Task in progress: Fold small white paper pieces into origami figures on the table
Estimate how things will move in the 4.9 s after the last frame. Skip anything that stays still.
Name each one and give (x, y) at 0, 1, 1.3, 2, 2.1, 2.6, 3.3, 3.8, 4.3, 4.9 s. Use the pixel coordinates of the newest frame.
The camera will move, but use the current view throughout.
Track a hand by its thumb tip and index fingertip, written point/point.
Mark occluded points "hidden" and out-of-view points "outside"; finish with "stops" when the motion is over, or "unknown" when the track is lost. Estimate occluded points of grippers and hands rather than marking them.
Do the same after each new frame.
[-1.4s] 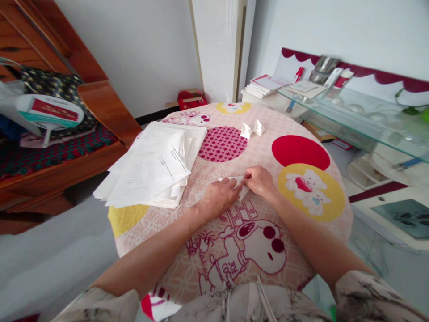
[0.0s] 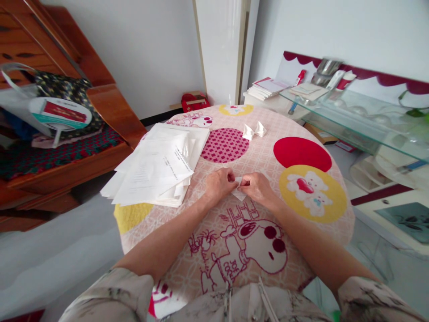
small folded white paper: (239, 188) (237, 187) (242, 187) (241, 180) (241, 176) (240, 182) (237, 183) stops
left hand: (234, 183)/(232, 182) (230, 183)/(231, 178) (231, 186)/(229, 187) (230, 180)/(232, 181) (230, 177)/(231, 179) (233, 189)/(233, 194) (226, 186)/(229, 189) (224, 187)/(225, 184) stops
right hand: (243, 186)/(242, 190) (244, 188)/(244, 191) (252, 177)/(251, 173) (251, 174)/(250, 177) (252, 173)/(249, 176) (246, 189)/(245, 196) (247, 186)/(244, 190) (248, 184)/(243, 184) stops

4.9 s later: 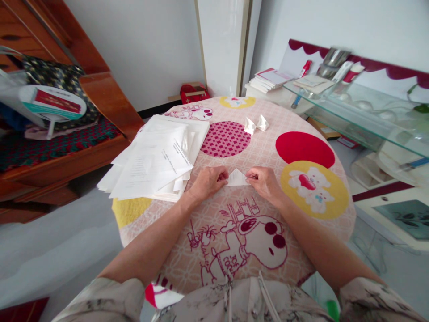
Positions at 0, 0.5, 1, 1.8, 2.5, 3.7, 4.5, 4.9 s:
left hand: (224, 181)/(226, 181) (224, 182)/(226, 181) (230, 183)/(241, 186) (234, 188)/(242, 191) (231, 186)/(241, 190) (226, 184)/(232, 178) (223, 178)/(228, 173) (228, 182)/(229, 176)
right hand: (249, 180)/(246, 181) (249, 180)/(246, 181) (248, 180)/(246, 181) (247, 180)/(244, 182) (261, 183)/(258, 184) (243, 182)/(241, 183) (246, 183)/(243, 184) (261, 181)/(257, 183)

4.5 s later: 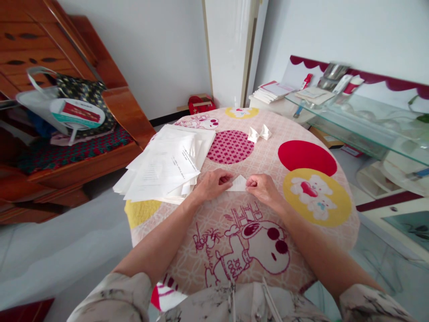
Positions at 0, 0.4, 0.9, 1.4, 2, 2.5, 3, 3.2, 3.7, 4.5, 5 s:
small folded white paper: (239, 184) (243, 184) (241, 174) (241, 173) (241, 174) (240, 177) (237, 177) (238, 174) (232, 174) (240, 182) (241, 183)
left hand: (228, 184)/(233, 178) (232, 188)/(233, 181) (236, 175)/(235, 171) (239, 175)/(239, 171) (238, 172)/(241, 172) (237, 173)/(236, 173) (236, 174)/(226, 171) (233, 173)/(231, 173) (231, 175)/(230, 178) (245, 186)/(239, 179) (242, 180)/(237, 182)
right hand: (250, 189)/(247, 189) (264, 187)/(260, 189) (245, 174)/(245, 177) (244, 175)/(241, 162) (245, 174)/(239, 169) (245, 173)/(244, 177) (246, 173)/(244, 177) (248, 174)/(244, 176) (246, 176)/(238, 178) (244, 177)/(244, 180) (244, 175)/(244, 180)

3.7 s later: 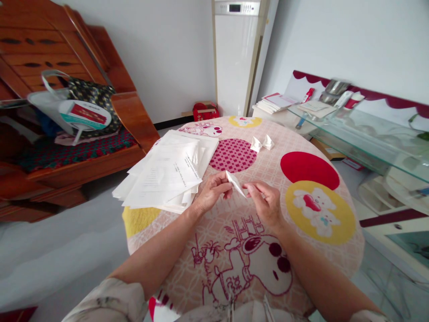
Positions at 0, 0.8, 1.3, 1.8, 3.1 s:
small folded white paper: (235, 184) (243, 193) (244, 195) (246, 196) (248, 198)
left hand: (234, 185)/(232, 188) (248, 198)/(242, 191) (245, 192)/(240, 193) (245, 192)/(241, 195) (248, 191)/(243, 196)
right hand: (249, 188)/(241, 189) (247, 189)/(247, 191) (248, 187)/(247, 192) (245, 191)/(249, 197) (251, 190)/(253, 197)

